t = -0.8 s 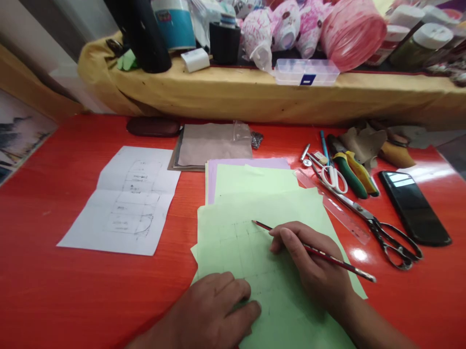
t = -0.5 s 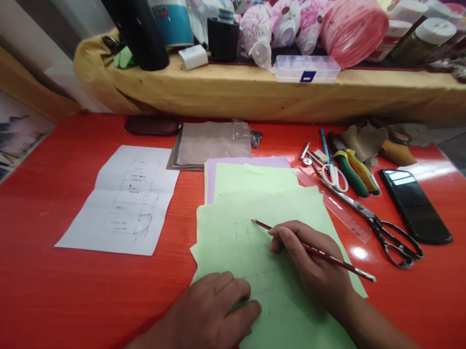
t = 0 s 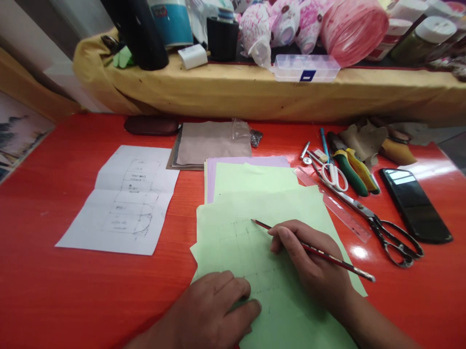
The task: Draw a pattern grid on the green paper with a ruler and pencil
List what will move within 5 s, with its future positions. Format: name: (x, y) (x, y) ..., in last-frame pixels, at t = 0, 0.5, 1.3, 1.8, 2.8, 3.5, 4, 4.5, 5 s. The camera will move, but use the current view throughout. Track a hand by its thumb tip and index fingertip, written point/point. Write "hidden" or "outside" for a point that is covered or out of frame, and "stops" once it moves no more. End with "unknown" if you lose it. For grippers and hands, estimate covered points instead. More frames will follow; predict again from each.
red pencil: (313, 250) (324, 245) (313, 250) (312, 252) (321, 250) (327, 253) (319, 253) (314, 253) (313, 253)
left hand: (253, 311)/(255, 307) (253, 311)/(254, 309) (254, 312)/(255, 310) (252, 310)/(254, 309) (252, 312)/(256, 311) (256, 320)/(263, 306) (253, 314)/(262, 308) (254, 310)/(261, 304) (253, 307)/(261, 303)
right hand: (279, 228)/(270, 240) (291, 223)/(280, 233) (280, 228)/(270, 239) (278, 228)/(269, 240) (287, 226)/(276, 238) (293, 227)/(281, 237) (284, 229)/(274, 239) (280, 230)/(271, 239) (279, 229)/(270, 240)

